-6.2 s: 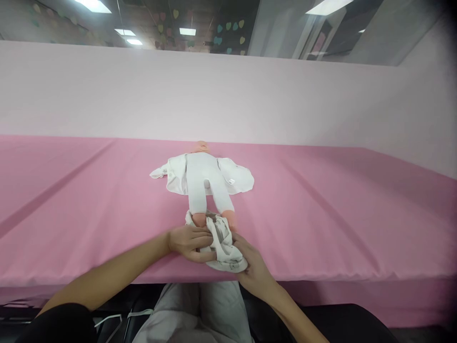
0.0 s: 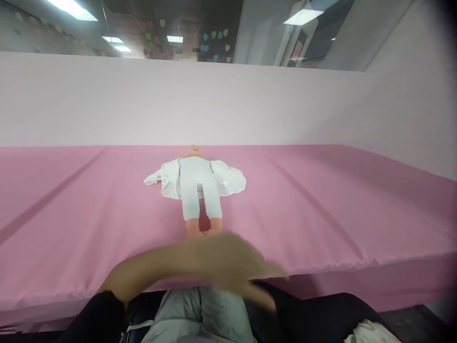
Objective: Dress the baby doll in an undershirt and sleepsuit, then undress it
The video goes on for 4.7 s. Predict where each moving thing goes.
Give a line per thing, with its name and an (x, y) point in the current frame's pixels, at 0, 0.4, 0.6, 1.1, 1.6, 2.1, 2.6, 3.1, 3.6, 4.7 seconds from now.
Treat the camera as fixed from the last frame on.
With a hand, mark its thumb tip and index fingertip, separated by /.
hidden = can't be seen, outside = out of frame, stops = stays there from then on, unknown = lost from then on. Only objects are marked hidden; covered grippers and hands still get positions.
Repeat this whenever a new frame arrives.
white baby shirt: (218, 179) (218, 179) (218, 179) (208, 176) (208, 175) (211, 177) (211, 178) (213, 177) (214, 178) hidden
left hand: (279, 313)/(283, 283) (170, 158)/(165, 155) (167, 168)/(158, 167) (172, 171)/(167, 169) (169, 165)/(172, 168) (168, 173)/(166, 173) (165, 171)/(162, 172) (169, 171)/(164, 170) (167, 176)/(160, 171) unknown

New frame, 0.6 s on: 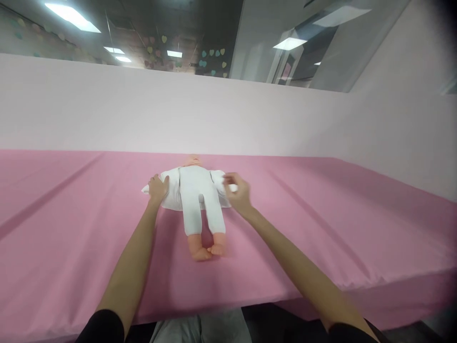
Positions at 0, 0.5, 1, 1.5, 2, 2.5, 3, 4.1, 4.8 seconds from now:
left hand: (167, 177)/(157, 176) (172, 180)/(167, 178) (169, 174)/(172, 177) (168, 182)/(166, 182) (165, 180)/(161, 181) (169, 180)/(163, 179) (167, 186)/(159, 180) unknown
right hand: (226, 184)/(222, 179) (181, 179)/(179, 180) (175, 179)/(175, 175) (174, 177)/(173, 176) (175, 176)/(174, 174) (172, 178)/(172, 176) (175, 177)/(172, 175) (183, 173)/(175, 166) (176, 175)/(174, 168)

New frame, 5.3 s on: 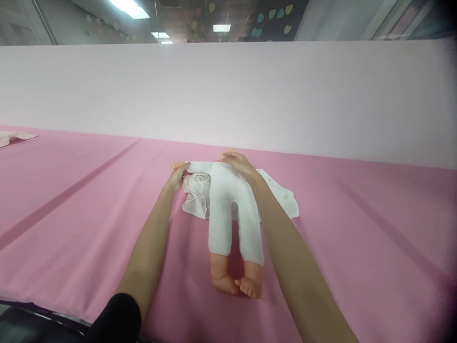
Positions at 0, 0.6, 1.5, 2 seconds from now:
left hand: (193, 164)/(191, 166) (186, 169)/(178, 171) (184, 171)/(177, 171) (189, 168)/(187, 160)
right hand: (224, 162)/(222, 158) (258, 180)/(255, 176) (275, 192)/(276, 190) unknown

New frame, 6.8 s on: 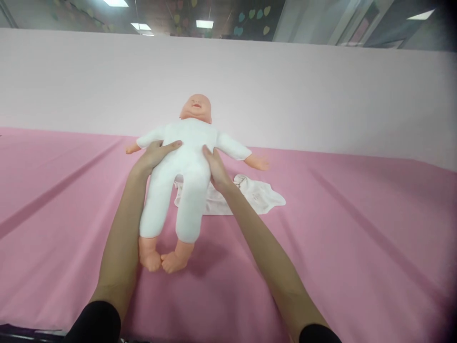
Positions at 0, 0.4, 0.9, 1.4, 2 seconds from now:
baby doll: (184, 164) (156, 171) (156, 177) stops
white baby shirt: (239, 196) (239, 196) (239, 196) (239, 196) (225, 194)
left hand: (181, 143)/(177, 144) (153, 152)/(149, 157) (153, 163)/(144, 168) (152, 169)/(143, 172) (196, 170)/(191, 165)

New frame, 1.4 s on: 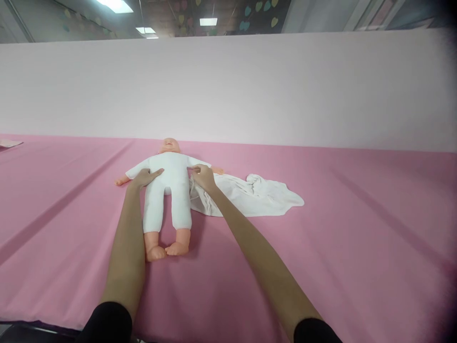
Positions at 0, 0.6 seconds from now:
left hand: (162, 171)/(154, 174) (208, 172)/(202, 166)
right hand: (191, 173)/(189, 169) (245, 183)/(245, 176)

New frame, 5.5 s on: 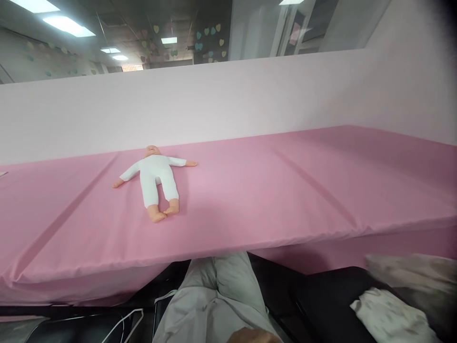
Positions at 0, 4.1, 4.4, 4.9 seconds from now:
patterned white baby clothing: hidden (269, 194) (271, 195) (280, 190)

